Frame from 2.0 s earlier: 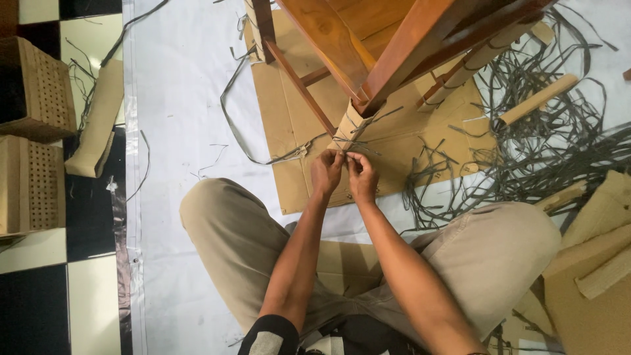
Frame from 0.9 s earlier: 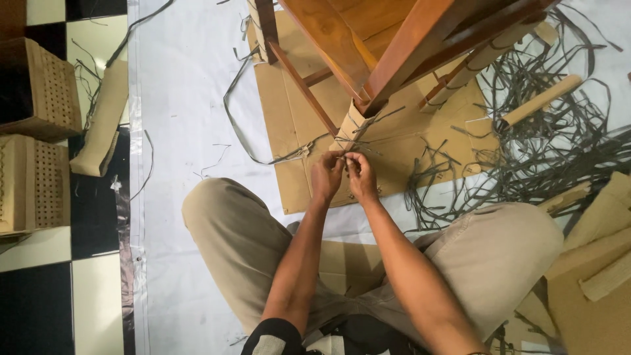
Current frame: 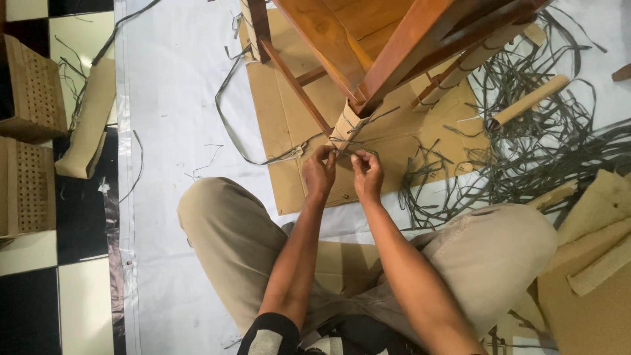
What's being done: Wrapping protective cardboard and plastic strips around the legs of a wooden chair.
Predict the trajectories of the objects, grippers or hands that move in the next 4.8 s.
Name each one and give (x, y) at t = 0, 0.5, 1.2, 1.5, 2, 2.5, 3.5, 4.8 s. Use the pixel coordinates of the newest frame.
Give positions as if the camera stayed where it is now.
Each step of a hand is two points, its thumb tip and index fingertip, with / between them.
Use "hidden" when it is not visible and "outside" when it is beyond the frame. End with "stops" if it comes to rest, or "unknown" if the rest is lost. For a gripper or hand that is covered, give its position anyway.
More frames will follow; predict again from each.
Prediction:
dark plastic strip: hidden hidden hidden hidden hidden (410, 191) (399, 192) (382, 189)
left hand: (333, 153)/(334, 151) (331, 152)/(333, 150) (343, 158)/(343, 161) (347, 164)/(345, 166) (368, 197)/(365, 193) (371, 199)/(368, 195) (387, 194)/(385, 183) (325, 150)/(322, 144)
right hand: (352, 157)/(357, 154) (354, 162)/(356, 157) (342, 186)/(341, 180) (353, 190)/(354, 187) (396, 201)/(401, 198) (411, 202)/(411, 193) (414, 181)/(415, 182) (398, 167)/(395, 172)

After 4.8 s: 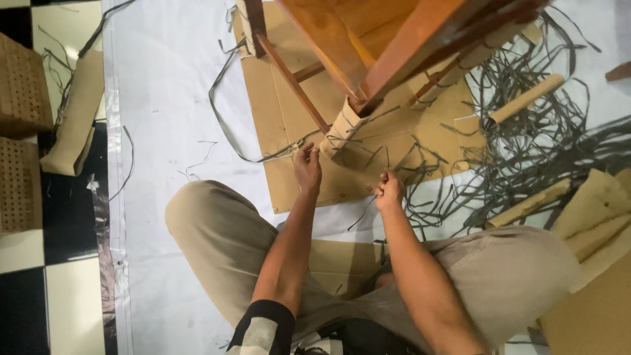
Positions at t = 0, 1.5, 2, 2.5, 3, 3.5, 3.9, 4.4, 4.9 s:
dark plastic strip: (373, 189) (334, 161) (340, 175) (342, 180) (342, 175) (340, 175) stops
left hand: (315, 150)/(312, 144) (322, 162)/(320, 161) (338, 171)/(336, 174) (340, 176)/(337, 177) (343, 182)/(340, 182) (337, 180)/(336, 181) (331, 170)/(337, 173) (336, 177)/(338, 174) (333, 182)/(333, 180)
right hand: (389, 168)/(386, 173) (352, 165)/(354, 164) (344, 184)/(344, 181) (344, 189)/(346, 185) (338, 176)/(342, 173) (342, 182)/(338, 178) (340, 179)/(339, 178) (343, 178)/(343, 174) (341, 183)/(339, 177)

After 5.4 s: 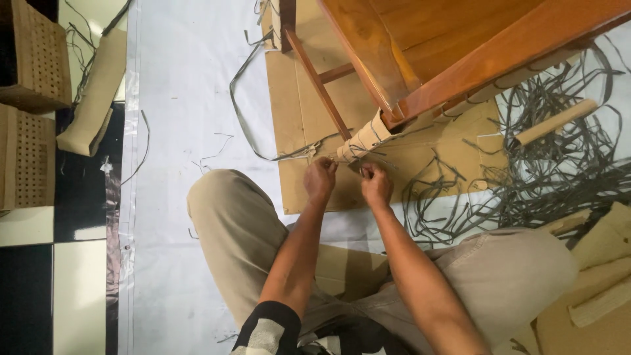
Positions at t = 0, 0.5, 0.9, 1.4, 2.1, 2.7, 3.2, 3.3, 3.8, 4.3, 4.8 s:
left hand: (336, 165)/(333, 165) (332, 163)/(333, 161) (331, 165)/(336, 162) (344, 174)/(344, 172) (347, 163)/(345, 166) (346, 163)/(346, 163) (345, 162)/(347, 165) (346, 162)/(347, 166) (347, 164)/(348, 163) (344, 168)/(346, 162) (335, 156)/(337, 153)
right hand: (364, 171)/(363, 168) (363, 172)/(362, 170) (354, 174)/(354, 168) (351, 173)/(346, 164) (352, 169)/(350, 167) (353, 169)/(351, 167) (352, 166)/(355, 163) (352, 166)/(354, 164) (353, 169)/(348, 163) (351, 167)/(349, 163) (357, 166)/(362, 161)

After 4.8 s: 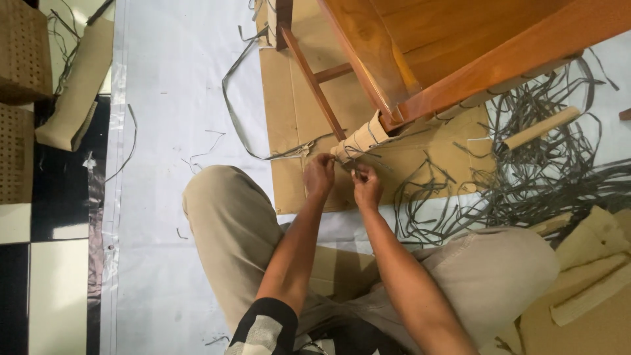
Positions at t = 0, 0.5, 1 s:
left hand: (331, 162)/(333, 159) (333, 159)/(334, 158) (327, 154)/(327, 148)
right hand: (352, 172)/(358, 167) (354, 176)/(357, 171) (369, 170)/(373, 168)

